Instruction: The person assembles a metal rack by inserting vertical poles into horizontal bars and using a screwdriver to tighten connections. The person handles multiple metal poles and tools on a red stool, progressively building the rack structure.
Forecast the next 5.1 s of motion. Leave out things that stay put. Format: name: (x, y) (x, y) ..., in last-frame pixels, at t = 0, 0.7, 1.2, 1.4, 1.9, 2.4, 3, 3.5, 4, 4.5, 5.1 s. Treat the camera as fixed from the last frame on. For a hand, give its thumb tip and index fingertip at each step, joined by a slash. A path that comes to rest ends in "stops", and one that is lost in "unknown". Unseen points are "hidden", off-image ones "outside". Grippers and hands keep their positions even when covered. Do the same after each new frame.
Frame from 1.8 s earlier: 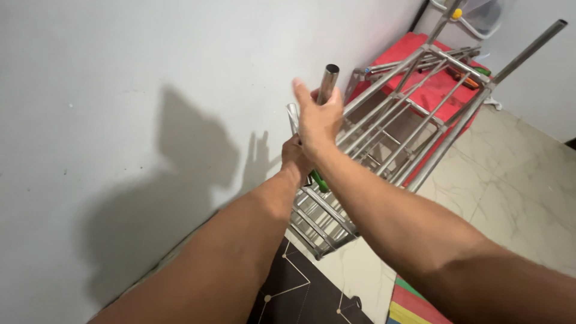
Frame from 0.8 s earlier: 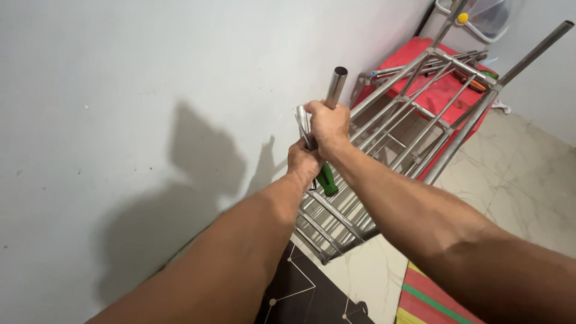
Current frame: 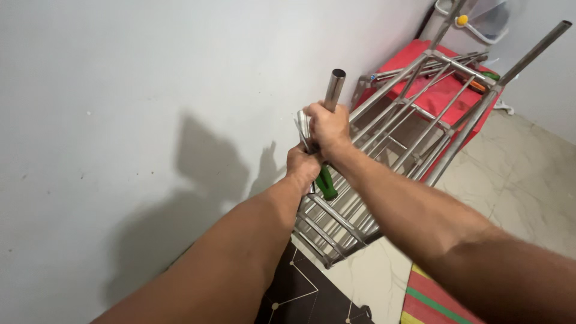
green-handled screwdriver: (320, 169) (316, 172) (314, 184) (317, 184) (313, 177) (317, 173) (300, 158) (335, 137) (452, 80) (509, 53) (570, 57)
short steel tube: (304, 131) (301, 134) (295, 136) (299, 137) (298, 140) (303, 135) (296, 130) (325, 115) (448, 44) (488, 10) (535, 4)
short steel tube: (329, 108) (324, 112) (317, 115) (320, 114) (319, 115) (327, 103) (346, 84) (414, 84) (533, 47) outside outside
left hand: (327, 152)/(323, 146) (321, 155)/(318, 151) (313, 149)/(313, 151) (320, 157)/(314, 153) (321, 155)/(318, 150) (327, 154)/(321, 149) (321, 146)/(306, 133) (358, 118)/(347, 101) (497, 63)/(479, 14) (553, 18)/outside outside
right hand: (307, 108)/(312, 117) (300, 107)/(309, 122) (289, 119)/(308, 119) (295, 112)/(309, 123) (294, 123)/(308, 130) (297, 108)/(305, 116) (328, 94)/(335, 93) (403, 103)/(409, 86) (518, 75)/(507, 69) outside outside

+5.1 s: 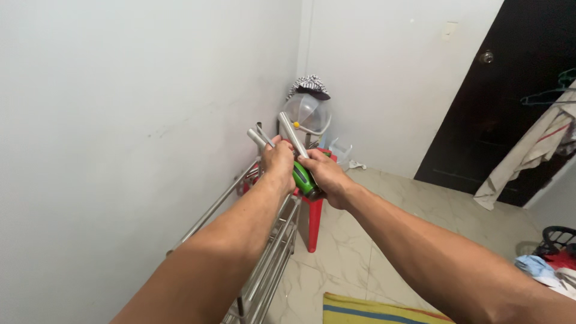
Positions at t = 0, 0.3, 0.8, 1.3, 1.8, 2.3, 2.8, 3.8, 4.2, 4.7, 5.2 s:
green-handled screwdriver: (292, 169) (321, 158) (376, 131) (366, 107) (344, 102) (316, 101) (287, 116) (268, 148) (263, 160) stops
short steel tube: (265, 147) (302, 129) (376, 106) (369, 85) (346, 80) (315, 84) (284, 96) (265, 132) (260, 143) stops
short steel tube: (300, 148) (340, 132) (412, 105) (392, 81) (373, 69) (343, 68) (314, 76) (278, 114) (270, 130) (265, 136) (264, 137)
left hand: (288, 144)/(282, 135) (319, 131)/(306, 121) (378, 104)/(358, 96) (373, 93)/(370, 98) (350, 88)/(349, 90) (318, 87)/(315, 92) (290, 102)/(286, 104) (269, 134)/(265, 137) (265, 145)/(261, 153) (265, 146)/(264, 152) (266, 151)/(264, 154)
right hand: (301, 158)/(296, 161) (333, 140)/(328, 147) (400, 132)/(386, 120) (384, 107)/(377, 97) (364, 94)/(356, 87) (334, 86)/(328, 87) (301, 96)/(295, 99) (271, 129)/(265, 134) (265, 145)/(258, 147) (261, 150)/(255, 151) (260, 151)/(254, 152)

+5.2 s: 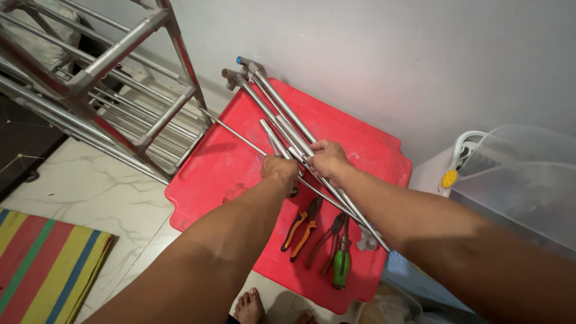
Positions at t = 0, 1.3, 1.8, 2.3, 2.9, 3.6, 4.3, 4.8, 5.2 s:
green-handled screwdriver: (285, 171) (275, 169) (267, 181) (275, 194) (264, 209) stops
short steel tube: (301, 144) (306, 135) (309, 137) (313, 133) (303, 153) stops
left hand: (293, 167)/(287, 166) (287, 171)/(272, 163) (278, 181)/(251, 181) (291, 192)/(252, 190) (274, 170)/(255, 163) (110, 38)/outside outside outside outside
right hand: (309, 159)/(310, 148) (319, 165)/(329, 150) (322, 161)/(332, 145) (321, 157)/(328, 144) (319, 143)/(324, 131) (165, 29)/outside outside outside outside

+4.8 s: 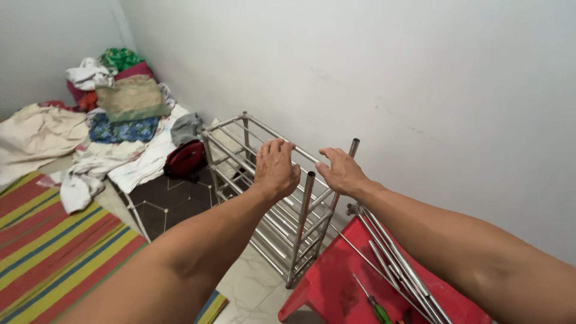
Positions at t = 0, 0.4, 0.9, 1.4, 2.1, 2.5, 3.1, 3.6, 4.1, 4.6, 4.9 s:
left hand: (297, 165)/(292, 144) (306, 170)/(302, 150) (299, 205)/(298, 190) (304, 216)/(302, 203) (308, 218)/(304, 211) (307, 220)/(306, 210) (302, 223)/(299, 218) (302, 222)/(298, 219) (302, 223)/(300, 212) (302, 222)/(299, 215) (294, 223)/(300, 215)
right hand: (319, 164)/(322, 151) (314, 166)/(314, 158) (300, 182)/(299, 177) (298, 186)/(300, 190) (291, 180)/(298, 189) (290, 187)/(296, 193) (291, 183)/(297, 190) (291, 183)/(297, 190) (290, 187)/(295, 188) (292, 183)/(297, 192) (295, 174)/(299, 189)

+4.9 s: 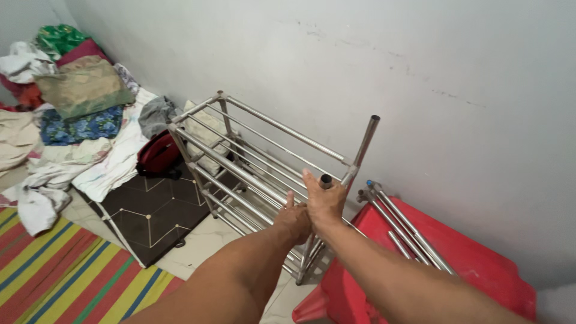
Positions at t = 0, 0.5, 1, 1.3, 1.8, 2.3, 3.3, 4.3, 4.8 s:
left hand: (310, 230)/(315, 216) (323, 228)/(317, 218) (317, 224)/(317, 206) (322, 227)/(317, 216) (322, 226)/(316, 207) (326, 229)/(321, 214) (320, 225)/(317, 210) (316, 227)/(314, 211) (322, 228)/(316, 209)
right hand: (305, 173)/(314, 193) (307, 186)/(314, 196) (301, 174)/(312, 185) (305, 181)/(315, 193) (303, 180)/(313, 189) (310, 191)/(321, 197) (303, 183)/(315, 192) (304, 176)/(312, 190) (303, 188)/(315, 194)

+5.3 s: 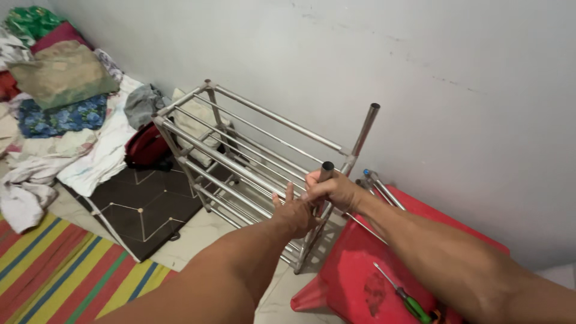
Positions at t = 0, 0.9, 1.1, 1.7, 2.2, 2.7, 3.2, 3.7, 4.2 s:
short steel tube: (321, 187) (319, 192) (321, 171) (388, 178) (425, 186) (458, 213) (432, 244) (424, 255) (438, 250)
left hand: (325, 225)/(318, 212) (325, 227)/(319, 218) (327, 227)/(318, 205) (333, 223)/(318, 202) (412, 184)/(399, 187) (433, 208)/(439, 212) (397, 245)/(395, 238) (403, 257)/(405, 252) (416, 238)/(411, 227)
right hand: (306, 194)/(325, 191) (297, 186)/(312, 193) (303, 158)/(314, 164) (400, 156)/(398, 160) (468, 189)/(460, 193) (498, 236)/(492, 236) (454, 263)/(450, 260) (446, 274)/(447, 273) (466, 256)/(465, 257)

